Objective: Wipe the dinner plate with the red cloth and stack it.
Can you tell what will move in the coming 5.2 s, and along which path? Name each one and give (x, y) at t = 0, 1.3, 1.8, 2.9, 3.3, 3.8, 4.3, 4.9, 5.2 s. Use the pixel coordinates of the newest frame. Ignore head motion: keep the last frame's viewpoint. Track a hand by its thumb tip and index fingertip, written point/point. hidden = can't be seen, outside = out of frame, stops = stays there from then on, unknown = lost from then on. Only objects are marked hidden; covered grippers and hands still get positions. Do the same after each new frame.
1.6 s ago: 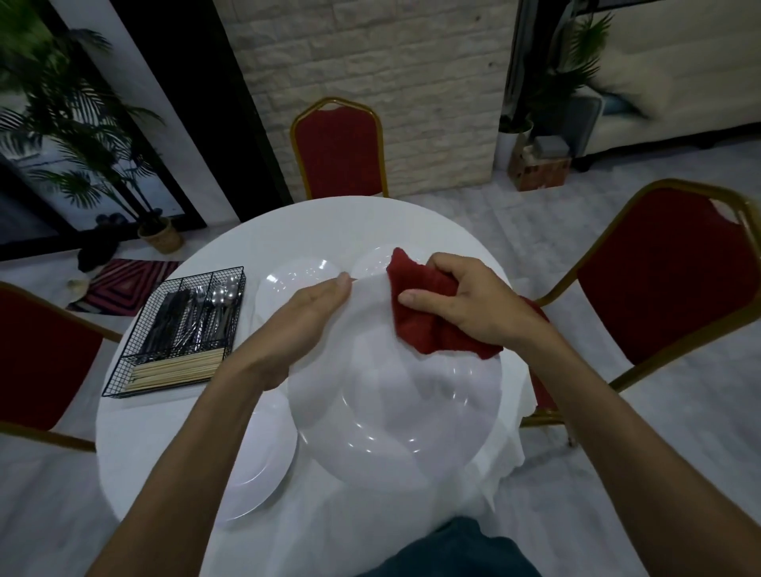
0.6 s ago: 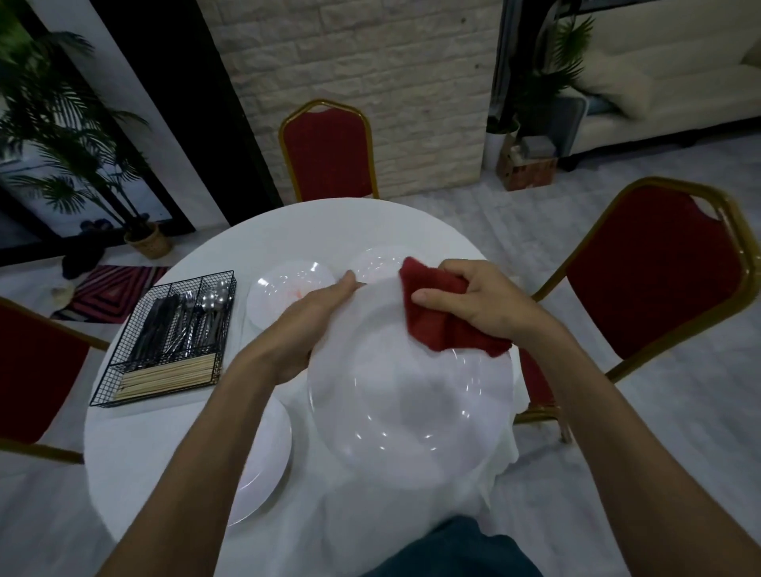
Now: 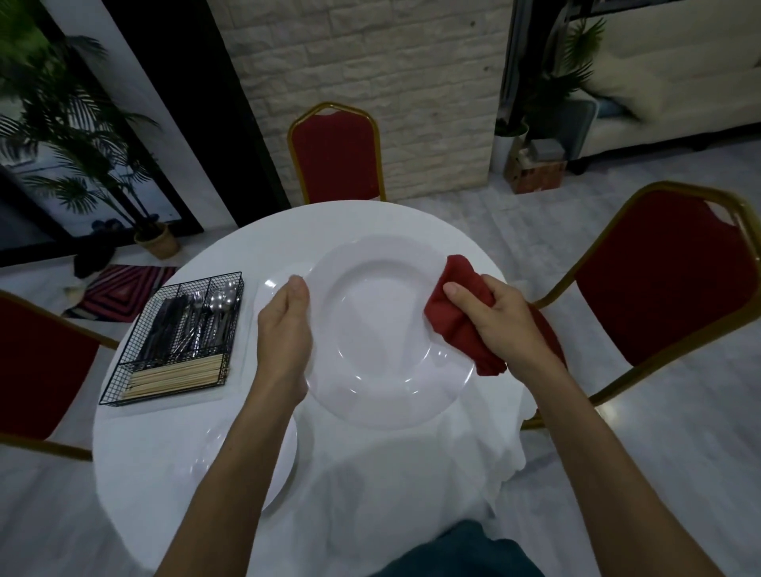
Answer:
red cloth: (458, 314) (438, 323) (400, 334) (437, 352) (435, 379) (418, 347) (419, 326) (424, 355) (376, 361)
white dinner plate: (386, 331) (374, 342) (396, 421) (372, 338) (356, 368) (365, 393) (352, 369) (373, 351) (360, 379)
left hand: (296, 273)/(314, 269) (291, 288)/(319, 294) (370, 300)/(392, 328) (290, 300)/(317, 313) (285, 308)/(309, 314) (314, 303)/(336, 315) (284, 279)/(313, 297) (286, 318)/(303, 321) (353, 322)/(358, 351)
right hand: (446, 285)/(455, 301) (434, 284)/(440, 306) (373, 327)/(413, 321) (446, 316)/(440, 328) (421, 343)/(422, 354) (387, 331)/(417, 322) (389, 305)/(413, 309) (414, 318)/(422, 324) (381, 375)/(387, 362)

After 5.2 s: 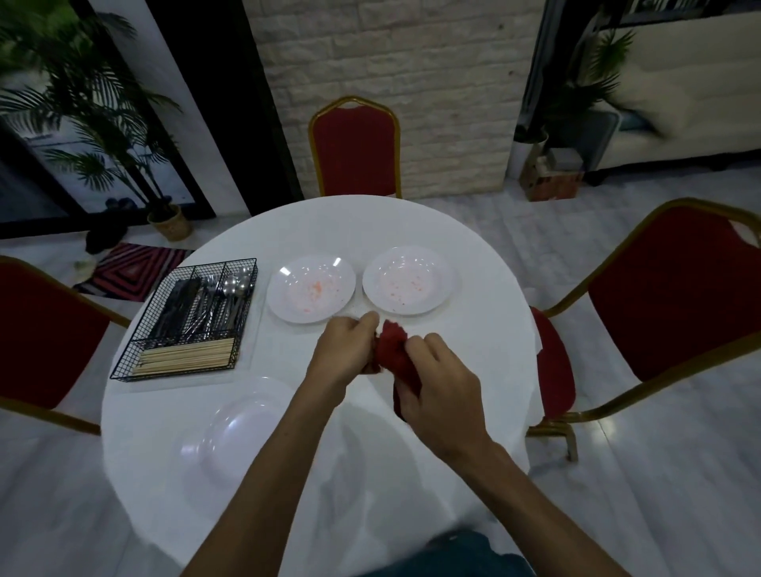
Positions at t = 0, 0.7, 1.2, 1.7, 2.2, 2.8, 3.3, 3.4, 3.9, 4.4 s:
red cloth: (395, 355) (389, 351) (436, 316) (425, 340) (404, 319) (389, 339) (405, 324) (434, 335) (392, 368) (388, 314)
white dinner plate: (378, 371) (406, 349) (426, 375) (381, 343) (403, 366) (351, 349) (394, 389) (387, 383) (344, 346) (412, 392)
left hand: (375, 315)/(378, 343) (338, 300)/(367, 305) (362, 303)/(380, 304) (321, 308)/(328, 308) (331, 304)/(349, 303) (282, 302)/(297, 309) (322, 316)/(342, 317) (310, 314)/(326, 317) (290, 327)/(298, 323) (360, 313)/(382, 314)
right hand: (399, 369)/(406, 357) (379, 354)/(389, 313) (423, 275)/(418, 260) (430, 331)/(435, 309) (410, 284)/(407, 279) (400, 332)/(385, 314) (401, 294)/(386, 289) (427, 302)/(412, 295) (396, 371)/(388, 337) (404, 309)/(383, 294)

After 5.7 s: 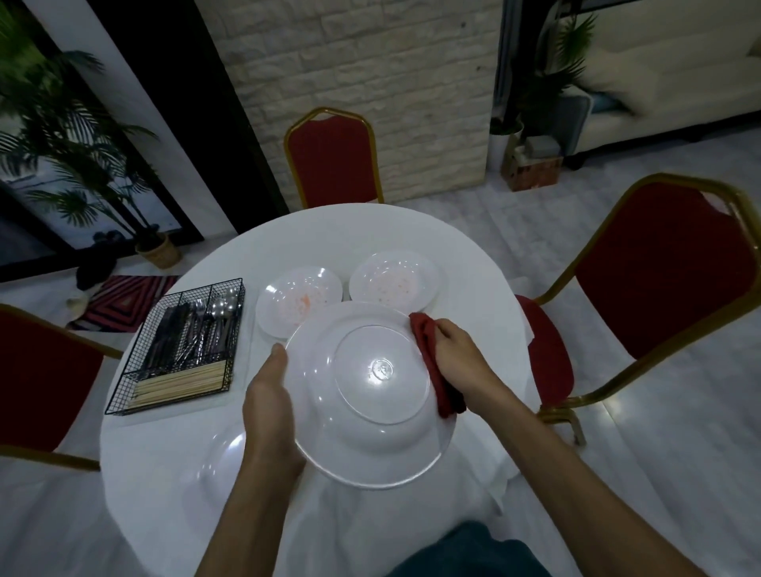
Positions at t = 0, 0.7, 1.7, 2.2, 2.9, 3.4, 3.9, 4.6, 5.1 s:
red cloth: (433, 362) (358, 406) (425, 357) (362, 411) (398, 324) (370, 364) (385, 287) (346, 417) (301, 435)
white dinner plate: (371, 393) (415, 376) (418, 389) (381, 361) (410, 384) (416, 375) (405, 403) (270, 434) (242, 463)
left hand: (289, 344)/(311, 345) (361, 313)/(391, 344) (323, 335)/(361, 342) (286, 311)/(318, 323) (325, 326)/(362, 334) (326, 314)/(363, 319) (344, 308)/(372, 321) (190, 395)/(206, 400) (176, 491)/(182, 470)
right hand: (425, 318)/(415, 340) (359, 360)/(357, 364) (420, 313)/(432, 305) (382, 422)/(361, 407) (418, 341)/(405, 323) (376, 378)/(372, 369) (382, 302)/(388, 281) (320, 389)/(338, 394) (280, 412)/(296, 414)

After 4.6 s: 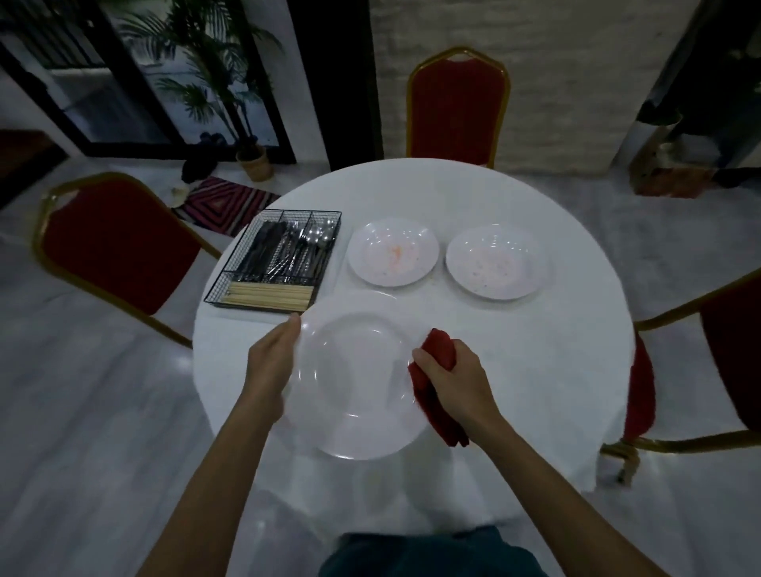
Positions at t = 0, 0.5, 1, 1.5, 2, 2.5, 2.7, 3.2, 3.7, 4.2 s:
red cloth: (435, 383) (376, 381) (368, 394) (368, 408) (365, 377) (446, 365) (481, 373) (529, 370) (547, 351) (378, 327)
white dinner plate: (360, 374) (322, 388) (320, 394) (318, 390) (306, 392) stops
white plate with red specks: (497, 262) (497, 262) (497, 262) (497, 262) (497, 262) (497, 262) (497, 262) (497, 257) (456, 307) (432, 320)
left hand: (301, 314)/(312, 323) (257, 390)/(263, 373) (259, 375)/(264, 363) (260, 372)/(263, 362) (294, 354)/(294, 341) (402, 341)/(410, 342) (443, 312)/(445, 317) (474, 276)/(467, 281) (416, 325)/(420, 312) (363, 314)/(395, 318)
right hand: (417, 348)/(430, 358) (362, 353)/(375, 360) (362, 370)/(375, 376) (360, 383)/(375, 383) (365, 346)/(373, 353) (461, 334)/(452, 341) (502, 342)/(475, 349) (537, 343)/(519, 354) (553, 319)/(535, 324) (378, 316)/(379, 321)

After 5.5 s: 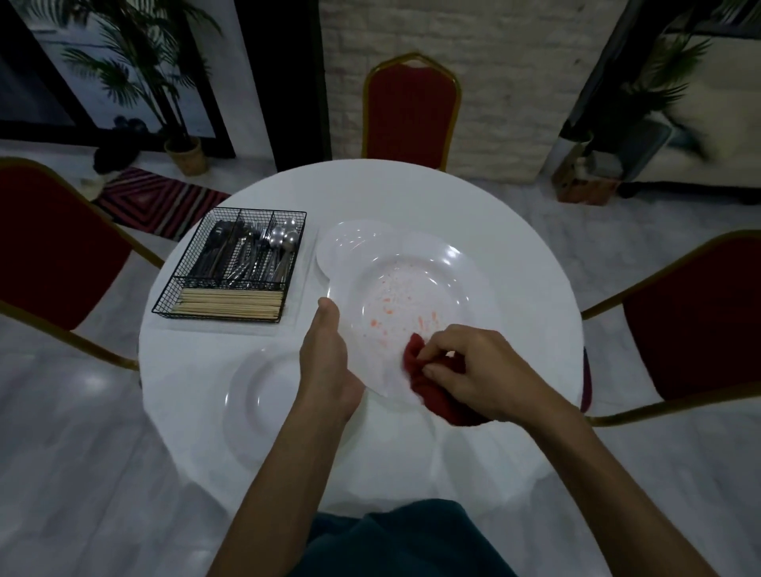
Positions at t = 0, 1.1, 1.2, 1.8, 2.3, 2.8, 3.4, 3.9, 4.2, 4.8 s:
red cloth: (435, 383) (409, 345) (400, 353) (329, 375) (317, 405) (342, 393) (372, 381) (411, 408) (427, 336) (377, 273)
white plate with red specks: (410, 315) (377, 345) (374, 347) (346, 316) (343, 323) (347, 325) (378, 335) (378, 341) (403, 348) (392, 321)
left hand: (331, 299)/(353, 301) (300, 295)/(331, 300) (296, 296)/(326, 307) (259, 267)/(286, 278) (263, 273)/(289, 292) (267, 269)/(297, 279) (299, 277)/(327, 295) (305, 282)/(333, 307) (327, 284)/(337, 307) (301, 261)/(324, 268)
right hand: (426, 367)/(419, 361) (410, 376)/(416, 336) (399, 381)/(408, 344) (333, 399)/(319, 371) (318, 405)/(312, 366) (346, 389)/(333, 365) (400, 381)/(356, 377) (417, 370)/(406, 351) (441, 313)/(436, 297) (374, 318)/(375, 268)

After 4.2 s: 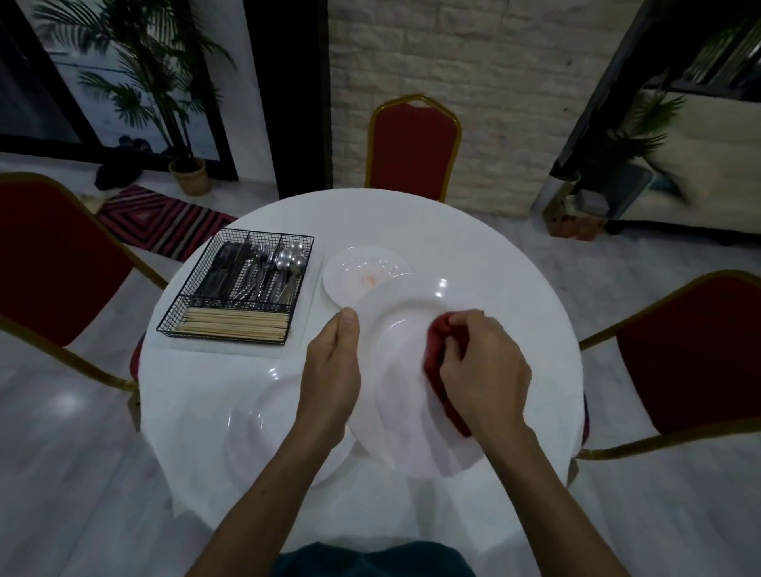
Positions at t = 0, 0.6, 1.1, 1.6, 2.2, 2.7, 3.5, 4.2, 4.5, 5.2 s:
red cloth: (442, 363) (397, 300) (363, 385) (417, 363) (382, 380) (387, 323) (328, 395) (354, 348) (391, 403) (371, 437)
white plate with red specks: (422, 374) (412, 348) (414, 348) (385, 342) (356, 321) (384, 345) (372, 338) (386, 343) (371, 334) (397, 353)
left hand: (351, 309)/(362, 332) (327, 286)/(350, 294) (332, 277)/(353, 286) (301, 265)/(321, 269) (266, 258)/(295, 262) (300, 268)/(326, 283) (295, 265)/(325, 280) (316, 277)/(340, 307) (297, 272)/(325, 296) (326, 284)/(348, 312)
right hand: (457, 341)/(452, 325) (392, 344)/(394, 295) (348, 432)/(352, 370) (423, 404)/(422, 382) (398, 425)/(384, 406) (409, 363)/(396, 309) (314, 431)/(317, 375) (371, 354)/(353, 311) (409, 414)/(379, 375) (382, 423)/(382, 391)

